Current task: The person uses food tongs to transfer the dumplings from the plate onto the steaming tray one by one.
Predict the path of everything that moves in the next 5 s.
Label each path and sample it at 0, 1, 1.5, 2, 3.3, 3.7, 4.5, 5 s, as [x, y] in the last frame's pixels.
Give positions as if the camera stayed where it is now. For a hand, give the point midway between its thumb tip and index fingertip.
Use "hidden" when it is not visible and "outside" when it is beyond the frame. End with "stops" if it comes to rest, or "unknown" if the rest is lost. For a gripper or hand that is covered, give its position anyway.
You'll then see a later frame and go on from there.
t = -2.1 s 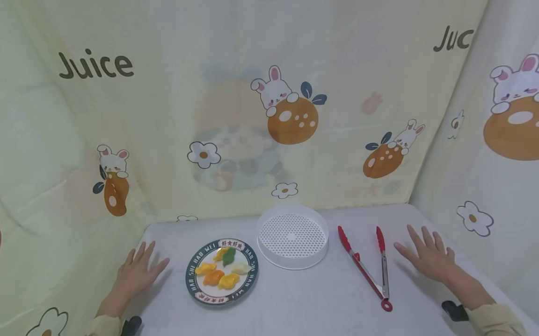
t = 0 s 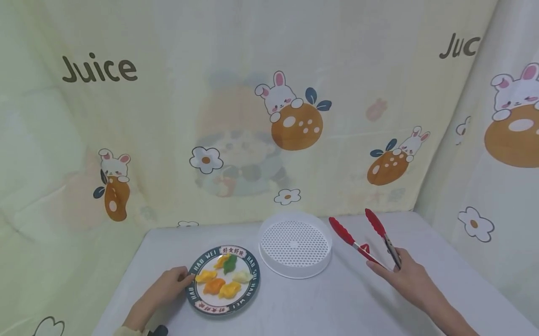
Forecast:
red-tipped metal food tongs: [379, 250] [342, 262] [321, 268] [296, 284] [271, 279] [275, 261] [296, 254] [313, 248]
pale cream dumpling: [242, 277] [242, 277] [242, 277] [242, 277] [245, 273] [248, 252] [271, 244] [291, 239]
right hand: [387, 253] [351, 263] [332, 271] [310, 289] [289, 283] [290, 267] [310, 260] [327, 252]

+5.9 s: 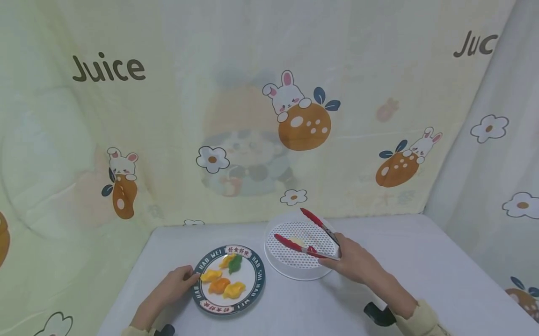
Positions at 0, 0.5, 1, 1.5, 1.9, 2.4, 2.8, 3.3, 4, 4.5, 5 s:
red-tipped metal food tongs: [318, 242] [310, 249] [293, 269] [279, 293] [276, 292] [274, 294] [277, 280] [282, 278] [305, 260] [314, 253] [314, 256]
yellow dumpling: [234, 290] [234, 290] [234, 290] [234, 290] [234, 290] [234, 287] [235, 269] [240, 268] [267, 244] [281, 241] [283, 248]
right hand: [333, 247] [323, 253] [305, 275] [294, 298] [292, 297] [290, 297] [292, 287] [297, 283] [320, 265] [330, 259] [331, 262]

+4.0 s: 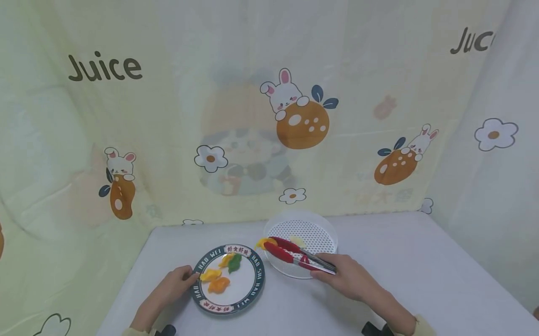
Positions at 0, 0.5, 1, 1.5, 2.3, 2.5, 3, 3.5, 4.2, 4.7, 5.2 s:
red-tipped metal food tongs: [305, 259] [314, 252] [314, 255] [318, 242] [298, 250] [290, 255] [270, 267] [265, 273] [265, 271] [268, 266] [285, 256]
yellow dumpling: [266, 243] [281, 240] [283, 246] stops
green dumpling: [234, 263] [234, 263] [234, 263] [234, 263] [234, 263] [234, 263] [234, 263] [234, 263] [233, 257] [236, 251] [254, 240]
right hand: [319, 263] [329, 257] [331, 260] [330, 248] [312, 256] [304, 260] [285, 272] [279, 277] [280, 277] [284, 270] [300, 260]

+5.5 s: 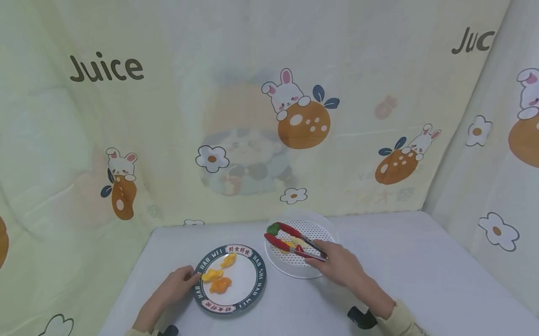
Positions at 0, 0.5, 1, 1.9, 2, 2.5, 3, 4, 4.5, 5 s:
red-tipped metal food tongs: [302, 245] [314, 237] [314, 237] [293, 247] [285, 256] [265, 268] [257, 272] [258, 273] [263, 267] [281, 258]
green dumpling: [273, 230] [292, 226] stops
yellow dumpling: [228, 261] [228, 261] [228, 261] [228, 261] [228, 261] [228, 261] [228, 261] [216, 263] [218, 253] [239, 242]
right hand: [317, 249] [328, 242] [330, 243] [307, 251] [300, 260] [280, 271] [274, 277] [273, 275] [276, 272] [296, 263]

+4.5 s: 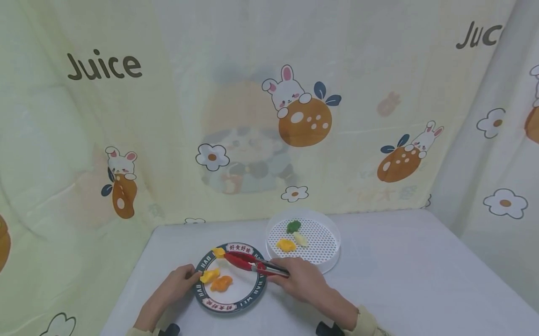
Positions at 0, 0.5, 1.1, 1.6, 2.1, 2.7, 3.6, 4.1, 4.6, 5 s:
red-tipped metal food tongs: [264, 266] [282, 256] [313, 240] [317, 241] [318, 234] [290, 257] [253, 289] [253, 290] [258, 275] [272, 268]
yellow dumpling: [219, 252] [240, 240] [276, 225] [282, 232] [286, 235] stops
orange dumpling: [221, 284] [221, 284] [221, 284] [221, 284] [221, 284] [221, 284] [221, 284] [222, 283] [225, 265] [239, 255]
right hand: [277, 270] [298, 261] [327, 246] [332, 246] [331, 240] [303, 262] [271, 291] [270, 292] [275, 279] [288, 272]

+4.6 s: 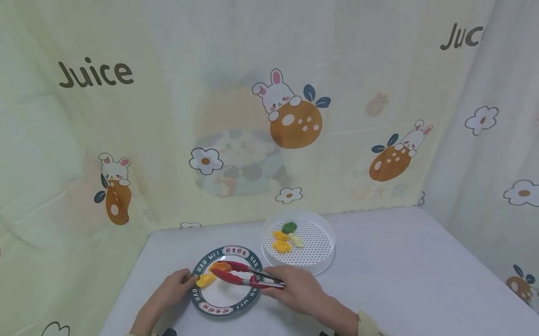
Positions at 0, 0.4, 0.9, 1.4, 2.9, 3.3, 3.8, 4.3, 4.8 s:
red-tipped metal food tongs: [253, 277] [268, 269] [301, 252] [330, 235] [271, 276] [246, 280] [236, 277] [239, 269] [262, 262]
orange dumpling: [221, 268] [235, 258] [270, 238] [307, 226] [306, 233] stops
yellow dumpling: [205, 279] [205, 279] [205, 279] [205, 279] [205, 279] [205, 279] [206, 275] [207, 262] [230, 254]
right hand: [271, 280] [283, 273] [315, 256] [343, 243] [287, 277] [263, 281] [253, 278] [257, 269] [280, 263]

